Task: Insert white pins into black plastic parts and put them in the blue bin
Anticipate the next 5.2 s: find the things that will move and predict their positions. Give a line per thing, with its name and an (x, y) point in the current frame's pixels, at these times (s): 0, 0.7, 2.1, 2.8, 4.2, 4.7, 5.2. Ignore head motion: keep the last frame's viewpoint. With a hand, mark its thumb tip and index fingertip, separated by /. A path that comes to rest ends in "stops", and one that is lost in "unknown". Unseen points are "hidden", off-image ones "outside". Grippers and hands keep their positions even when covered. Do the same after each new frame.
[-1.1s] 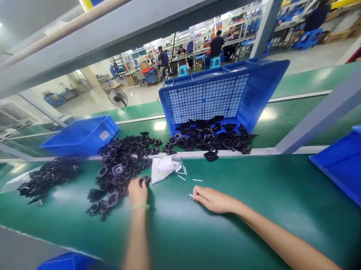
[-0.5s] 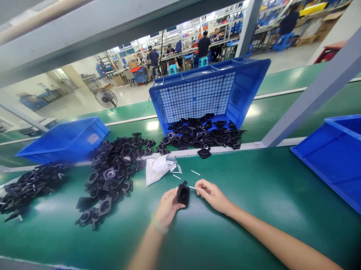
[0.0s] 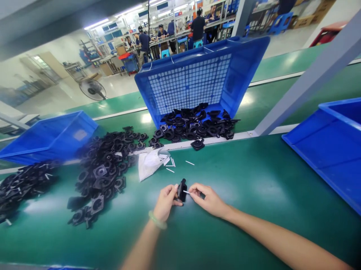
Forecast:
black plastic part: (182, 191) (182, 191) (180, 187) (179, 192) (186, 182) (187, 187) (190, 195)
left hand: (178, 185)/(180, 193) (180, 187)/(181, 193) (177, 192)/(176, 189) (186, 200)/(181, 183) (175, 190)/(173, 179) (177, 190)/(174, 179) (182, 190)/(183, 192)
right hand: (191, 193)/(190, 195) (189, 193)/(189, 198) (191, 190)/(187, 187) (188, 196)/(184, 188) (194, 181)/(196, 182) (194, 182)/(196, 183) (195, 184)/(196, 187)

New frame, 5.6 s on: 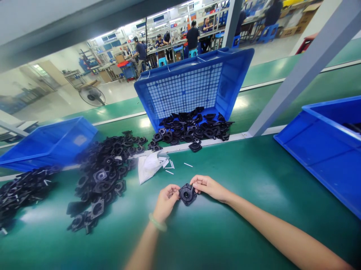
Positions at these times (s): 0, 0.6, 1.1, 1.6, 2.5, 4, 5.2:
black plastic part: (187, 194) (187, 195) (185, 190) (187, 191) (187, 186) hidden hidden
left hand: (180, 191)/(181, 190) (181, 191)/(179, 196) (173, 184)/(175, 189) (176, 186)/(177, 189) (178, 186)/(181, 195) (174, 185)/(175, 189) (124, 184)/(123, 185)

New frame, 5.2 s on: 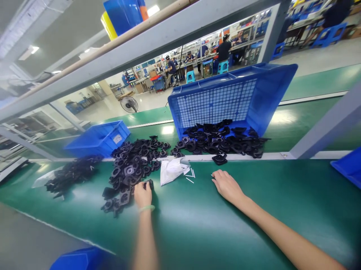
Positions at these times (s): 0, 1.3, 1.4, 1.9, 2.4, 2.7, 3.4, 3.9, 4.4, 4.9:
black plastic part: (148, 184) (197, 196) (198, 196) (198, 199) (202, 199) (199, 198) (198, 197) (204, 198) stops
left hand: (148, 182)/(146, 182) (194, 192)/(196, 197) (194, 192)/(196, 197) (195, 193)/(196, 198) (199, 196)/(200, 199) (197, 196)/(200, 195) (195, 200)/(195, 197) (193, 196)/(194, 194) (191, 192)/(192, 192) (199, 202)/(200, 199)
right hand: (215, 179)/(214, 178) (207, 195)/(206, 198) (206, 197)/(206, 200) (207, 196)/(207, 200) (206, 195)/(204, 200) (205, 194)/(201, 199) (201, 207)/(197, 189) (206, 205)/(198, 193) (208, 198)/(201, 190) (210, 197)/(202, 190)

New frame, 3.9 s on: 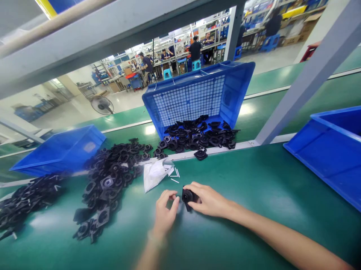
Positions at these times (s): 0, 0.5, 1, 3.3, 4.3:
black plastic part: (201, 154) (201, 154) (201, 154) (201, 154) (199, 163)
left hand: (178, 198)/(179, 195) (176, 194)/(177, 193) (185, 202)/(186, 199) (177, 194)/(179, 196) (180, 199)/(181, 206)
right hand: (192, 205)/(183, 194) (193, 198)/(186, 190) (194, 196)/(187, 189) (250, 148)/(244, 150) (198, 168)/(196, 158)

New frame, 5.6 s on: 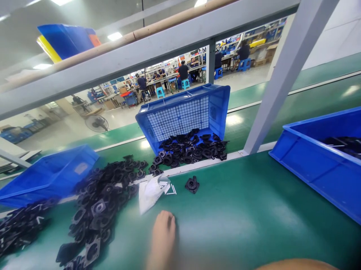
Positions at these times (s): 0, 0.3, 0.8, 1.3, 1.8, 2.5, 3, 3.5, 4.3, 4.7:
black plastic part: (192, 184) (192, 184) (192, 184) (198, 185) (185, 196) (163, 214) (171, 215) (176, 217) (178, 216) (178, 214)
left hand: (172, 217)/(174, 222) (170, 214)/(171, 219) (184, 208)/(186, 211) (198, 185)/(197, 181) unknown

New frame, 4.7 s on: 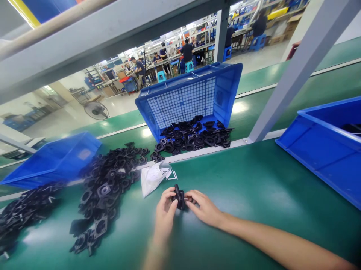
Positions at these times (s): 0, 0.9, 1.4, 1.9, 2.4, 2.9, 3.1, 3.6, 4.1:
black plastic part: (179, 198) (185, 200) (188, 200) (185, 211) (184, 208) (195, 198) (194, 195) (194, 202) (198, 219)
left hand: (176, 201)/(176, 196) (184, 203)/(179, 191) (178, 198)/(175, 191) (186, 204)/(185, 197) (186, 205)/(182, 194) (175, 197)/(177, 192) (177, 197)/(178, 194) (191, 209)/(189, 198) (190, 207)/(189, 202)
right hand: (188, 202)/(185, 202) (187, 194)/(184, 194) (193, 184)/(190, 188) (188, 209)/(186, 206) (190, 199)/(186, 196) (195, 190)/(191, 192) (193, 186)/(193, 189) (192, 188)/(190, 191) (189, 206)/(188, 205)

